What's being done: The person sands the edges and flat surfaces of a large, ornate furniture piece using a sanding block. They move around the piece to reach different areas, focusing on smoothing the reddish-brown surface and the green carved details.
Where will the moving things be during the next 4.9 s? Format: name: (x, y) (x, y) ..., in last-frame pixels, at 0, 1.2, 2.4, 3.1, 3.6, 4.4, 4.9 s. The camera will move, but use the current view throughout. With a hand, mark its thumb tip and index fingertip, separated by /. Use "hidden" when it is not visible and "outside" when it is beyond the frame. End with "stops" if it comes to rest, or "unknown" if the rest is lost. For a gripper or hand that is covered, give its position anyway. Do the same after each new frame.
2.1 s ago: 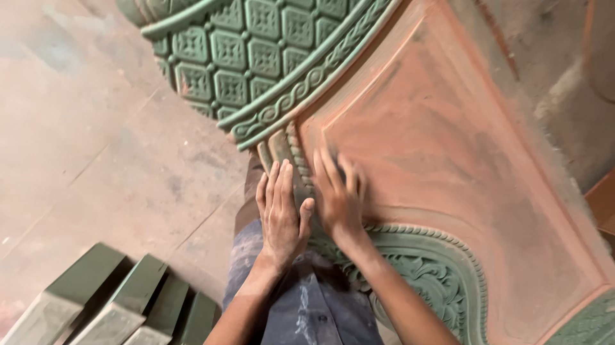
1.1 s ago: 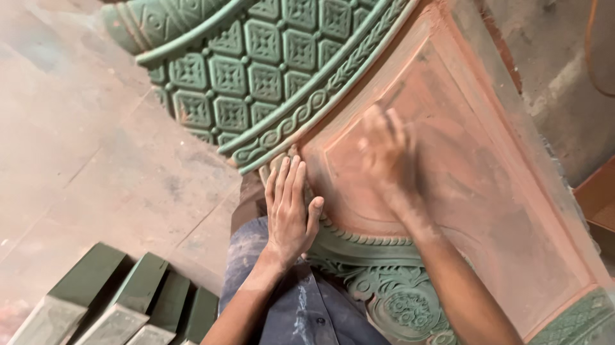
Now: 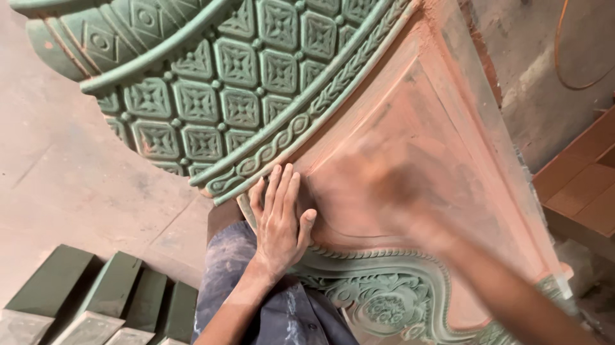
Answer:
small grey sanding block: hidden (355, 144) (298, 184) (305, 167) (368, 110) (340, 140) (306, 250)
left hand: (312, 207)/(294, 173) (311, 221)/(292, 187) (294, 183)/(287, 177) (308, 161)/(296, 162) (373, 100)/(369, 93) (346, 132)/(332, 136) (299, 245)/(297, 248)
right hand: (341, 156)/(336, 145) (331, 176)/(328, 168) (300, 209)/(294, 210) (364, 212)/(356, 207) (369, 203)/(362, 199) (377, 227)/(369, 222) (318, 272)/(327, 252)

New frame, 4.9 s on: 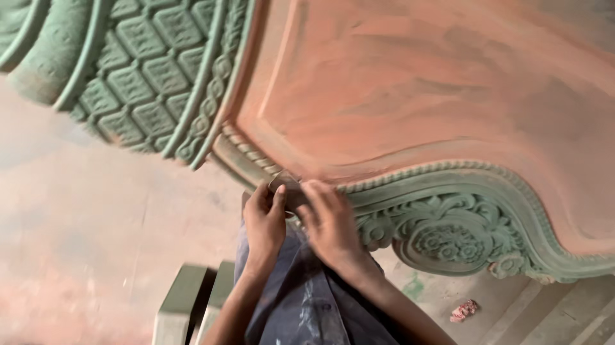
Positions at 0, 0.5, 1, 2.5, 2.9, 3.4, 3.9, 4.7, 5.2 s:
small grey sanding block: (287, 190) (323, 175) (405, 167) outside outside outside (242, 9) outside outside
left hand: (280, 187)/(285, 192) (285, 184)/(275, 169) (340, 200)/(324, 170) outside outside outside outside outside (256, 32)/(256, 34)
right hand: (302, 206)/(305, 185) (321, 185)/(314, 175) (423, 176)/(425, 160) outside outside outside (242, 8)/outside outside (239, 94)/(259, 89)

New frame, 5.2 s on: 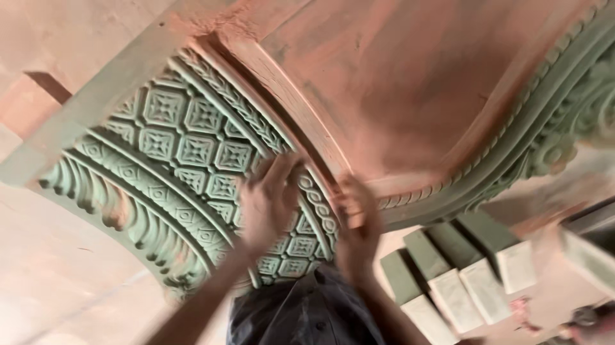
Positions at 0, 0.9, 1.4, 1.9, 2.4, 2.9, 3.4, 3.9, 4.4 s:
small grey sanding block: (269, 119) (291, 152) (296, 151) (299, 172) (280, 129) (259, 100) (285, 123) (312, 147) (273, 112)
left hand: (303, 155)/(303, 154) (308, 184)/(320, 191) (303, 192)/(311, 190) (307, 197)/(328, 196) (289, 167)/(305, 163) (274, 152)/(297, 158) (261, 121)/(288, 133) (302, 156)/(312, 148) (189, 92)/(161, 67)
right hand: (338, 204)/(344, 184) (411, 175)/(422, 163) (410, 175)/(422, 164) (406, 173)/(422, 164) (404, 174)/(421, 166) (407, 172)/(423, 164) (403, 174)/(421, 166) (318, 150)/(315, 145) (221, 73)/(209, 51)

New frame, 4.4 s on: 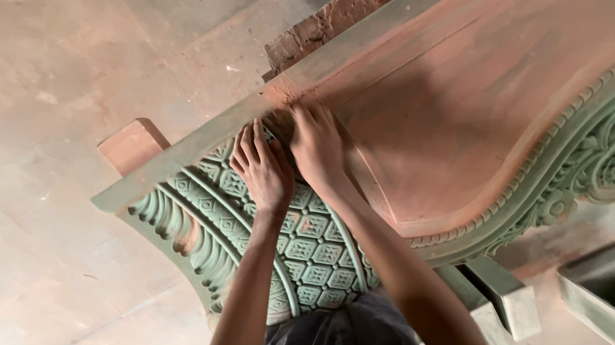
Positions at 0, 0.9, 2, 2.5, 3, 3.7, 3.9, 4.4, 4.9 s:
small grey sanding block: (342, 160) (287, 98) (257, 93) hidden hidden (395, 249) (397, 246) (401, 240) (406, 234)
left hand: (276, 140)/(257, 120) (269, 142)/(248, 121) (258, 143)/(239, 122) (262, 146)/(243, 126) (255, 147)/(242, 126) (359, 231)/(368, 208) (365, 228)/(370, 204) stops
right hand: (303, 128)/(298, 112) (293, 92)/(296, 94) (255, 93)/(253, 96) (333, 179)/(330, 157) (303, 139)/(295, 112) (405, 247)/(394, 240) (419, 247)/(404, 236) (402, 245)/(394, 238) (416, 239)/(408, 233)

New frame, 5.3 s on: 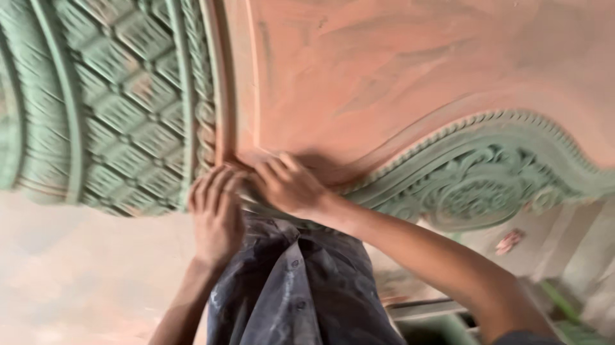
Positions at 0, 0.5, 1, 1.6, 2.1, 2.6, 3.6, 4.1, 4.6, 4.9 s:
small grey sanding block: (294, 172) (331, 176) (366, 181) (414, 138) (529, 152) outside outside outside outside outside
left hand: (237, 193)/(238, 172) (311, 213)/(310, 193) (344, 205)/(344, 184) (419, 162)/(415, 144) (446, 144)/(446, 124) (513, 122)/(513, 106) outside outside outside outside
right hand: (262, 183)/(264, 175) (336, 200)/(331, 192) (371, 179)/(371, 176) (432, 133)/(432, 131) (548, 115)/(545, 103) outside/(612, 161) outside outside outside outside

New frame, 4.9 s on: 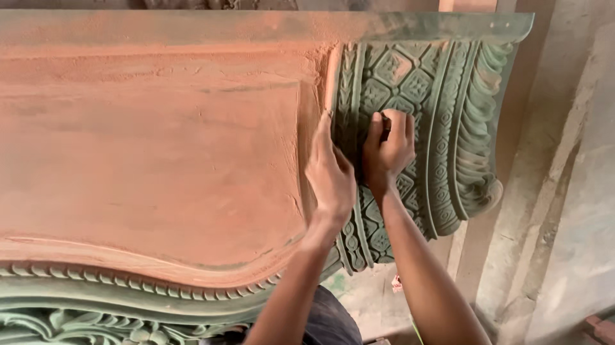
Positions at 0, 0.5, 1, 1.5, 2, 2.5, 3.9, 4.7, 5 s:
small grey sanding block: (328, 116) (326, 133) (325, 150) (324, 167) (331, 176) (338, 184) (340, 212) (338, 181) (337, 169)
left hand: (335, 134)/(322, 95) (339, 100)/(329, 59) (333, 133)/(320, 100) (328, 174)/(333, 165) (311, 278)/(302, 267) (314, 287)/(305, 276) (324, 284)/(315, 275) (344, 243)/(327, 235) (346, 224)/(325, 211)
right hand: (381, 111)/(383, 117) (377, 110)/(381, 114) (376, 110)/(382, 111) (336, 178)/(321, 158) (347, 178)/(335, 168) (341, 189)/(329, 184) (340, 216)/(334, 214) (337, 151)/(328, 150) (334, 173)/(328, 171)

